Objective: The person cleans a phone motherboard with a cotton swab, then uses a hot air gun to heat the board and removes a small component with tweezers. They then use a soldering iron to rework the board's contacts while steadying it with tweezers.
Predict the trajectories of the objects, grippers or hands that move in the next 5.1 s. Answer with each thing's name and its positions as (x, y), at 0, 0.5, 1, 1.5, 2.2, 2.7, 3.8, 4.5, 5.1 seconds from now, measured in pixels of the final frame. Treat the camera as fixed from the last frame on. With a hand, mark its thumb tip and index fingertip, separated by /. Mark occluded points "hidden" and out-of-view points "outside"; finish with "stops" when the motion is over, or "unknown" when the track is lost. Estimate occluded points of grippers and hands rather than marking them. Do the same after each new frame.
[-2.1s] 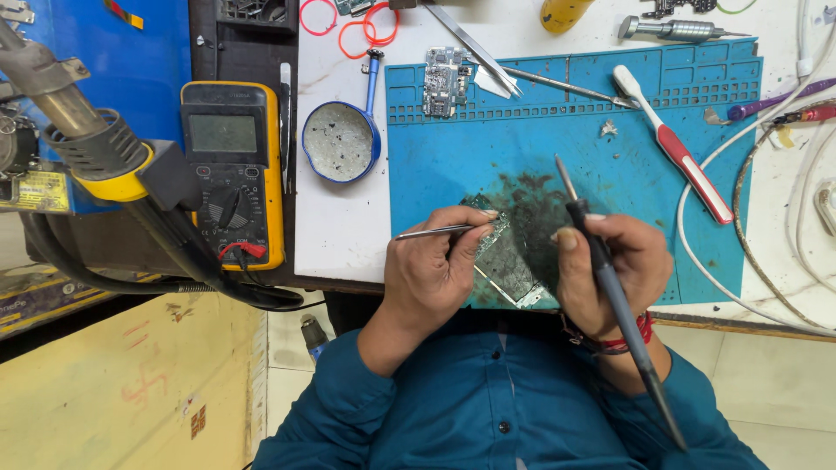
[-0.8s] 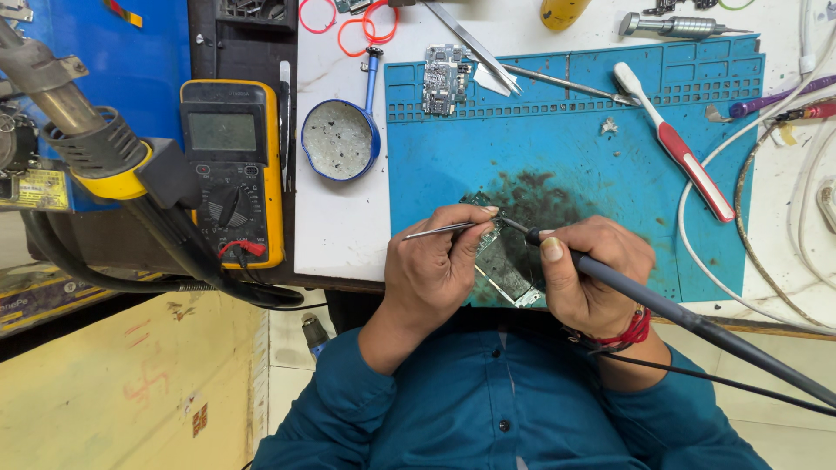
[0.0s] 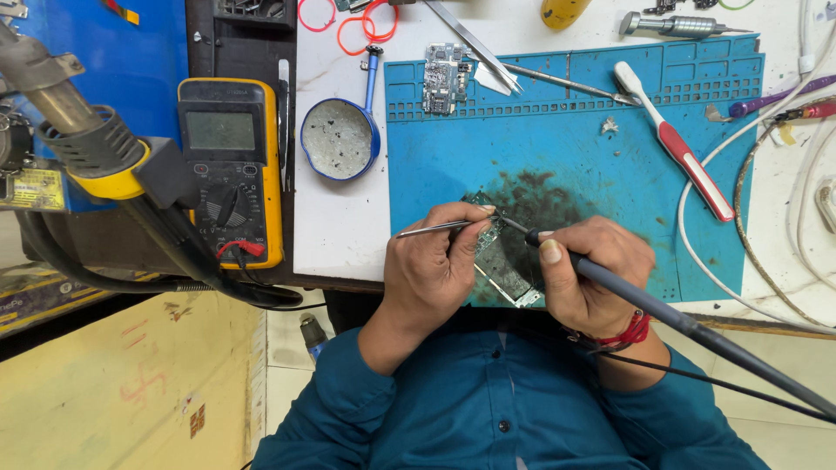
grey soldering iron: (596, 272) (595, 272) (596, 272) (595, 277) (594, 278) (595, 279) (581, 255) (595, 249) (589, 265)
metal tweezers: (444, 226) (444, 227) (444, 226) (444, 226) (444, 227) (445, 226) (440, 204) (440, 189) (443, 214)
left hand: (483, 220)/(479, 211) (485, 220)/(478, 211) (485, 219)/(478, 209) (484, 220)/(479, 211) (485, 221)/(478, 211) (484, 219)/(480, 210) (475, 205)/(473, 197) (476, 196)/(473, 190) (482, 213)/(476, 206)
right hand: (546, 235)/(558, 241) (548, 235)/(560, 239) (546, 235)/(558, 241) (549, 238)/(557, 244) (546, 241)/(557, 244) (546, 240)/(556, 245) (534, 222)/(539, 228) (545, 217)/(550, 223) (547, 230)/(556, 238)

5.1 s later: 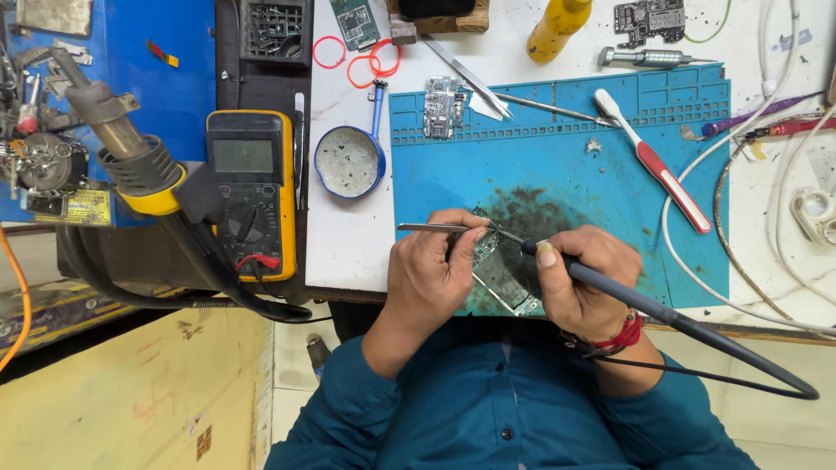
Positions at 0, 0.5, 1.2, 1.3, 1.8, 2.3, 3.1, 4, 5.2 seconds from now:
grey soldering iron: (584, 274) (585, 275) (586, 274) (586, 274) (586, 275) (585, 274) (533, 266) (510, 262) (579, 288)
metal tweezers: (444, 228) (445, 230) (445, 230) (445, 229) (446, 229) (446, 230) (393, 223) (395, 233) (438, 228)
green phone motherboard: (498, 264) (498, 264) (498, 264) (498, 264) (498, 264) (498, 264) (488, 258) (477, 256) (480, 254)
left hand: (481, 227)/(476, 221) (482, 227)/(478, 224) (483, 227)/(479, 224) (483, 228)/(479, 224) (483, 229)/(479, 225) (484, 228)/(480, 224) (436, 222)/(429, 210) (435, 230)/(424, 217) (476, 225)/(470, 221)
right hand: (543, 242)/(552, 249) (543, 243)/(553, 251) (547, 242)/(554, 249) (546, 242)/(555, 249) (547, 243)/(554, 250) (546, 243)/(554, 250) (517, 248)/(512, 219) (488, 248)/(496, 225) (532, 252)/(540, 256)

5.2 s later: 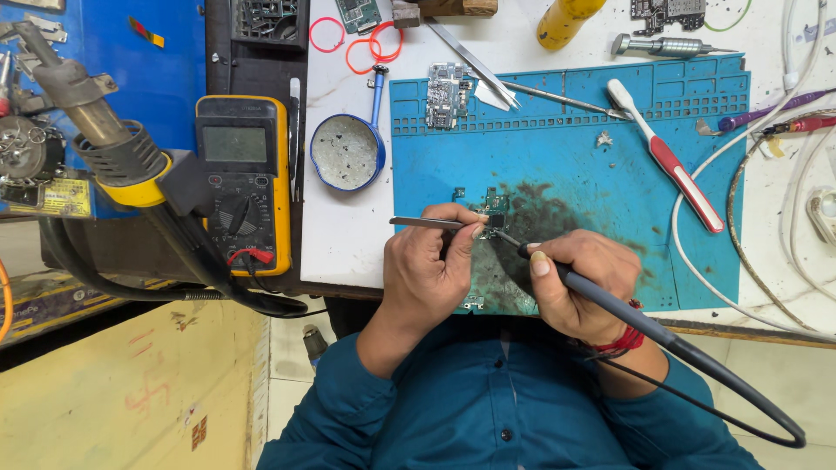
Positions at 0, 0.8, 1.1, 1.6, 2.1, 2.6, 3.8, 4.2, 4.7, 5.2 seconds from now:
right hand: (535, 249)/(543, 254) (536, 248)/(544, 253) (548, 247)/(557, 254) (557, 246)/(567, 256) (556, 244)/(567, 255) (549, 244)/(559, 254) stops

